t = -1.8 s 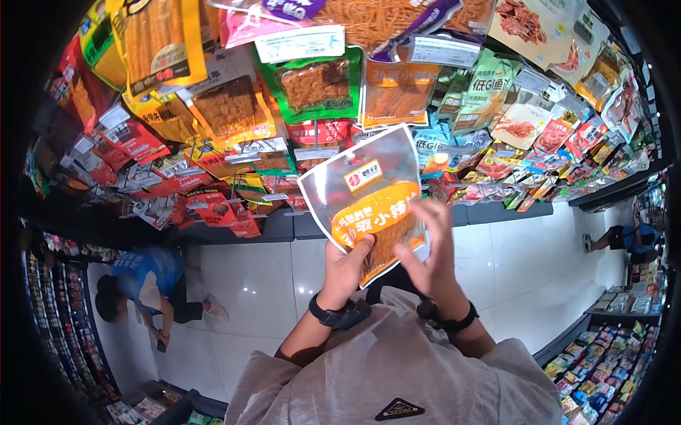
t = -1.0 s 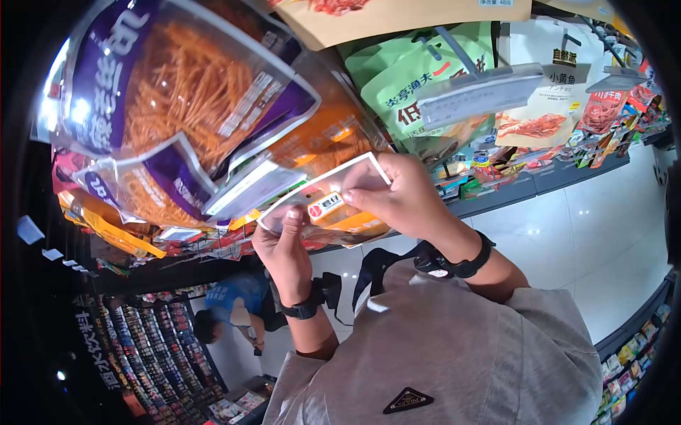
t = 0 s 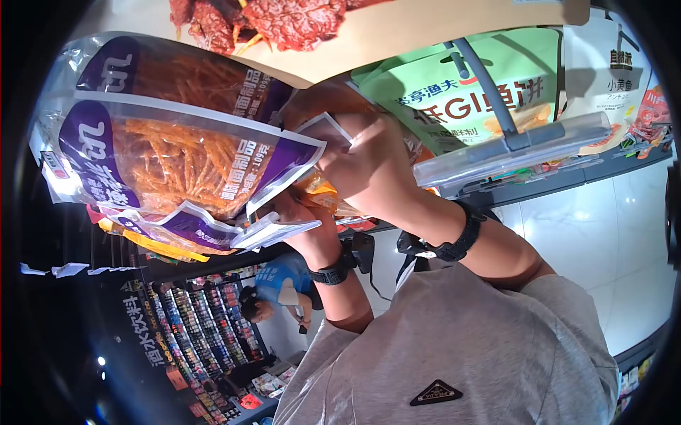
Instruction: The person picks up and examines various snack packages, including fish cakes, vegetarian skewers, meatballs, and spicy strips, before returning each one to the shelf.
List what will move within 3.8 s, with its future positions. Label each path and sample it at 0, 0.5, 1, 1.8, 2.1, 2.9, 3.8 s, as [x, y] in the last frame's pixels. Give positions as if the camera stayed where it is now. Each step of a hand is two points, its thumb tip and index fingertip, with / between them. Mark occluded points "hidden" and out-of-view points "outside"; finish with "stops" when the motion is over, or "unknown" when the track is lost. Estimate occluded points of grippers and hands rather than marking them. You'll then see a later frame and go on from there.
clear and orange spicy strip packet: [314, 183] [362, 196] [362, 178] [366, 167] stops
light green fish cake pouch: [468, 96] [468, 96] [468, 96] [468, 96] [490, 96] [461, 185] [351, 307]
left hand: [289, 177]/[270, 160] [330, 201]/[319, 192] [337, 268]/[331, 255] [340, 265]/[340, 256] [354, 268]/[356, 261] [388, 277]/[386, 264] [358, 310]/[372, 297]
right hand: [320, 147]/[305, 139] [350, 151]/[365, 143] [366, 228]/[352, 214] [466, 229]/[462, 213] [488, 150]/[518, 116] [496, 243]/[513, 199] [392, 311]/[395, 293]

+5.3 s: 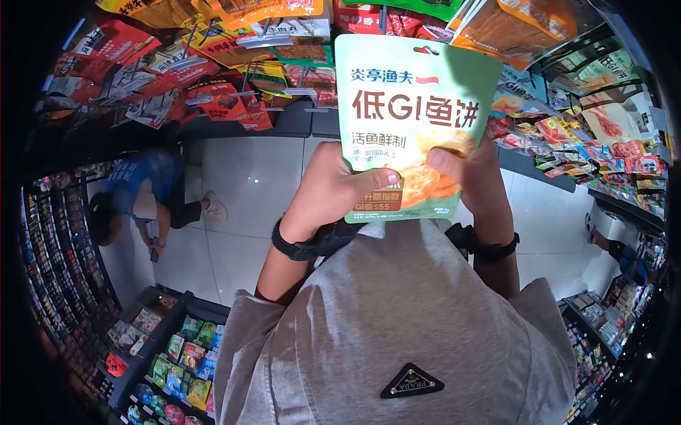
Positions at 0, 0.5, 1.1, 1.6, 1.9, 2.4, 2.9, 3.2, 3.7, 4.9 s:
light green fish cake pouch: [413, 130] [418, 128] [514, 111] [602, 106] [619, 93] [620, 85] [620, 82] [614, 77] [583, 76] [564, 27]
white and orange vegetarian skewer packet: [266, 5] [266, 5] [266, 5] [266, 5] [266, 5] [266, 5] [266, 5] [266, 5] [266, 5] outside
left hand: [397, 179]/[396, 158] [407, 166]/[405, 148] [482, 145]/[472, 138] [566, 106]/[558, 103] [594, 95]/[588, 94] [601, 91]/[592, 91] [599, 91]/[593, 93] [595, 89]/[589, 92] [563, 117]/[553, 65] [231, 12]/[234, 7]
right hand: [426, 151]/[424, 124] [419, 174]/[424, 125] [491, 154]/[489, 123] [576, 125]/[579, 108] [594, 110]/[598, 96] [601, 109]/[600, 97] [604, 109]/[608, 99] [601, 102]/[602, 90] [593, 91]/[592, 85] [342, 36]/[335, 24]

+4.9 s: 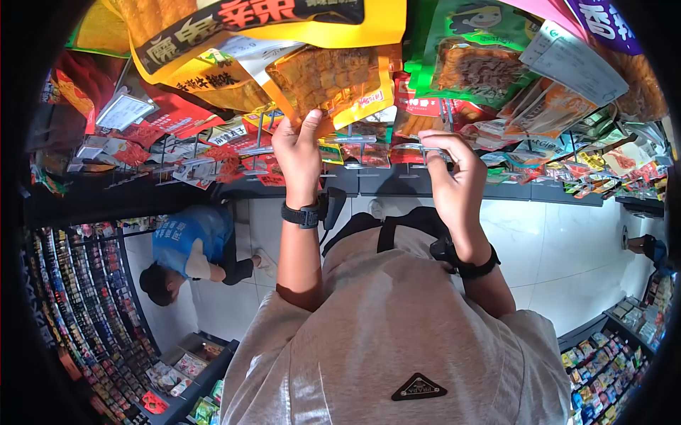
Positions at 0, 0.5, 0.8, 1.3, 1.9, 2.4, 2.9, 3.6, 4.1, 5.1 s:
white and orange vegetarian skewer packet: [319, 72] [313, 91] [352, 187] [385, 212] [375, 195] [364, 187] [355, 192] [359, 175] [358, 152] [340, 48]
left hand: [318, 112]/[317, 104] [301, 128]/[300, 121] [303, 175]/[299, 135] [347, 225]/[347, 212] [357, 219]/[366, 207] [360, 216]/[368, 179] [348, 224]/[366, 185] [357, 197]/[357, 180] [341, 183]/[338, 169] [301, 92]/[264, 56]
right hand: [432, 153]/[428, 142] [431, 184]/[425, 179] [422, 195]/[425, 177] [398, 225]/[400, 197] [408, 211]/[398, 177] [393, 209]/[381, 169] [398, 199]/[377, 170] [384, 189]/[381, 164] [382, 166]/[387, 130] [395, 7]/[401, 6]

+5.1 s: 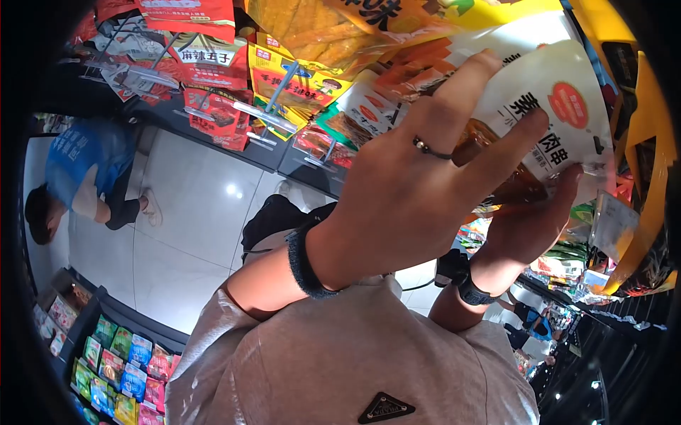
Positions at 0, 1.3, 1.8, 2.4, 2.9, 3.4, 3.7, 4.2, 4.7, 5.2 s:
white and orange vegetarian skewer packet: [516, 138] [491, 160] [471, 130] [463, 112] stops
white and green vegetarian meatball packet: [360, 115] [360, 115] [360, 115] [360, 115] [360, 115] [360, 115] [360, 115] [360, 115] [360, 139] [346, 177]
left hand: [480, 161]/[533, 122] [510, 185]/[545, 133] [469, 171]/[517, 119] [388, 217]/[422, 177] [390, 213]/[419, 177] [385, 211]/[414, 178] [384, 208]/[416, 176] [380, 209]/[413, 177] [376, 212]/[414, 180] [329, 205]/[321, 180]
right hand: [575, 172]/[560, 147] [531, 154]/[553, 131] [540, 148]/[527, 129] [439, 245]/[467, 222] [439, 274]/[431, 267] [510, 322]/[468, 329] [458, 309]/[433, 325] [371, 209]/[383, 188] [386, 155]/[381, 151] [401, 191]/[393, 182]

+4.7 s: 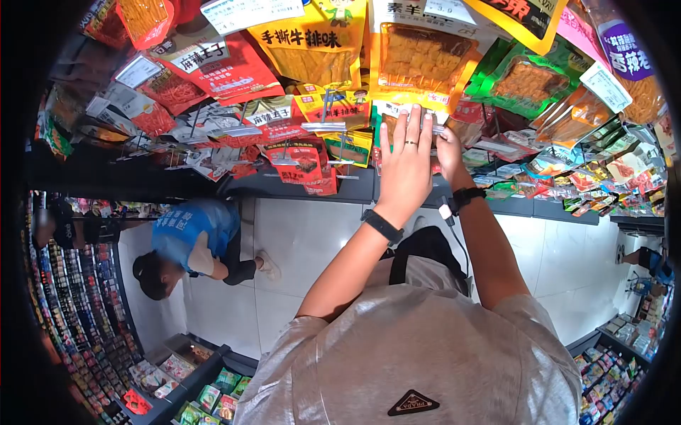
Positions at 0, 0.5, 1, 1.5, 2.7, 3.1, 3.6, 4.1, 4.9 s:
white and green vegetarian meatball packet: [413, 133] [415, 164] [422, 200] [436, 226] [455, 225] [451, 216] [447, 208] [444, 210] [421, 197]
left hand: [422, 156]/[426, 116] [393, 173]/[383, 161] [399, 193]/[408, 193] [408, 228]/[419, 218] [442, 237]/[446, 228] [440, 224]/[442, 214] [435, 242]/[439, 223] [433, 241]/[438, 224] [408, 225]/[409, 198]
right hand: [431, 130]/[427, 129] [445, 144]/[437, 141] [445, 183]/[439, 179] [472, 218]/[461, 204] [493, 243]/[476, 207] [491, 229]/[473, 195] [481, 229]/[467, 213] [481, 226]/[459, 208] [437, 157]/[429, 153]

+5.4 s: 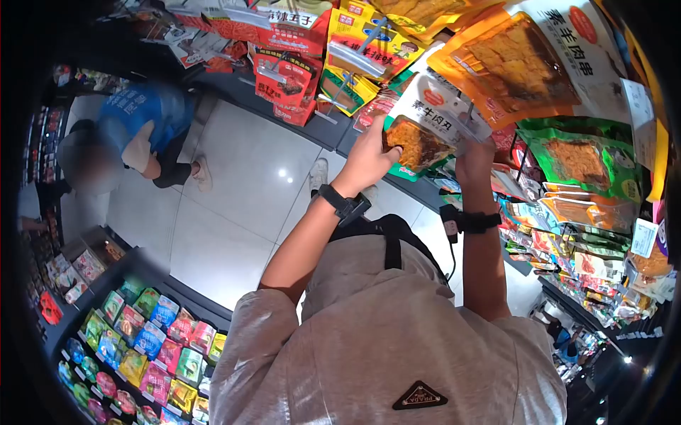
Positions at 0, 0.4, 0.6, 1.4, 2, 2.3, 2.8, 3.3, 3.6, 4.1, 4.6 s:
white and green vegetarian meatball packet: [428, 125] [427, 125] [425, 127] [436, 101] [436, 101] [436, 101] [436, 101] hidden hidden hidden hidden
light blue fish ball pouch: [529, 218] [529, 218] [529, 218] [529, 218] [529, 218] [529, 218] [529, 218] [525, 226] [537, 255] [540, 284] [539, 296]
left hand: [399, 149]/[390, 122] [403, 144]/[396, 114] [399, 145]/[396, 114] [363, 156]/[354, 112] [389, 197]/[380, 157] [416, 218]/[408, 182] [455, 212]/[460, 189] [503, 241]/[507, 218] [532, 280]/[528, 267] [530, 305]/[527, 296] [525, 320]/[528, 309]
right hand: [463, 119]/[466, 109] [468, 111]/[469, 106] [466, 113]/[467, 107] [451, 208]/[444, 204] [477, 237]/[468, 233] [488, 251]/[480, 246] [530, 233]/[532, 226] [535, 234]/[534, 227] [548, 256]/[545, 247] [540, 310]/[535, 296] [540, 319]/[537, 305]

